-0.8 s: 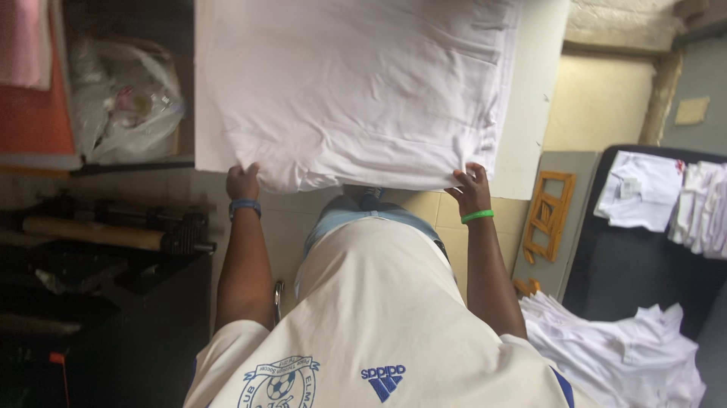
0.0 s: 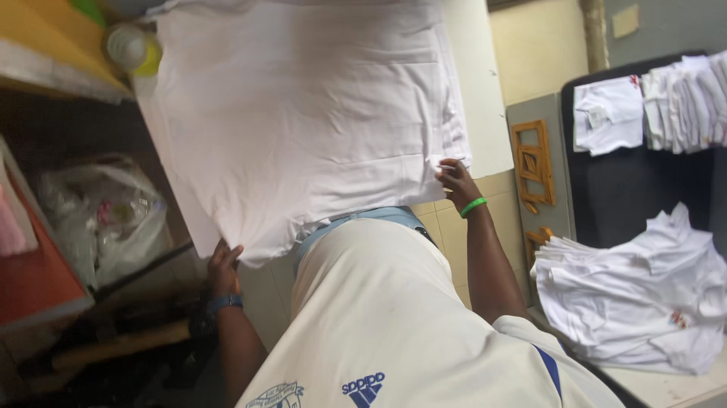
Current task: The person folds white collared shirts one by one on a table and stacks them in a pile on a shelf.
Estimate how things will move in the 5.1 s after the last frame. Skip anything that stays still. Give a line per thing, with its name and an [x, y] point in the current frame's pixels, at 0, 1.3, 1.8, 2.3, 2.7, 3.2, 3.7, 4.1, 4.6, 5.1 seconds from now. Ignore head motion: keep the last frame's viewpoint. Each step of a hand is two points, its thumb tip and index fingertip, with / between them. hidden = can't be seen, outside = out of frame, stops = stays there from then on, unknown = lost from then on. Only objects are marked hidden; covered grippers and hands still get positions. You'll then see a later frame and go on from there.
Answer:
white collared shirt with red logo: [304, 111] [303, 131] [307, 132] [301, 104] [308, 103] [308, 103] [308, 110] [317, 119] [326, 121] [319, 122]
left hand: [243, 244]/[234, 233] [218, 265]/[214, 272] [215, 273]/[211, 273] [186, 153]/[171, 142] [217, 202]/[203, 199] [211, 198]/[205, 199] [196, 214]/[191, 211] [212, 228]/[208, 225] [227, 232]/[219, 230] [226, 192]/[213, 192]
right hand: [434, 174]/[442, 162] [451, 190]/[461, 179] [459, 169]/[469, 159] [441, 97]/[440, 97] [438, 124]/[446, 110] [433, 112]/[442, 112] [448, 142]/[457, 139] [457, 148]/[469, 141] [395, 140]/[394, 132] [283, 177]/[291, 178]

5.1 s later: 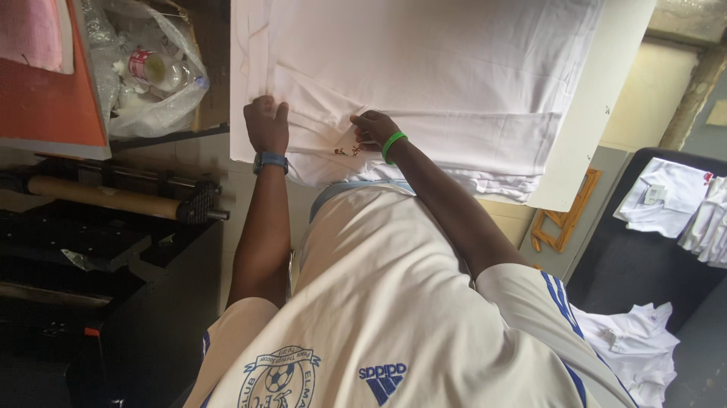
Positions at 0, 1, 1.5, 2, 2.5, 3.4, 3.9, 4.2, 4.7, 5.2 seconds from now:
white collared shirt with red logo: [415, 77] [416, 74] [413, 68] [417, 46] [418, 48] [414, 110] stops
left hand: [285, 106]/[272, 100] [287, 135]/[273, 129] [281, 116]/[267, 99] outside outside [299, 94]/[291, 82] [293, 97]/[281, 83] [296, 90]/[284, 78] [297, 113]/[291, 97] [282, 78]/[272, 66]
right hand: [350, 118]/[355, 122] [354, 138]/[358, 141] [412, 103]/[412, 100] [557, 13]/outside [552, 17]/[552, 9] [547, 125]/[545, 120] [500, 118]/[502, 111] [380, 82]/[388, 67] [370, 120]/[380, 116] [383, 91]/[384, 90]

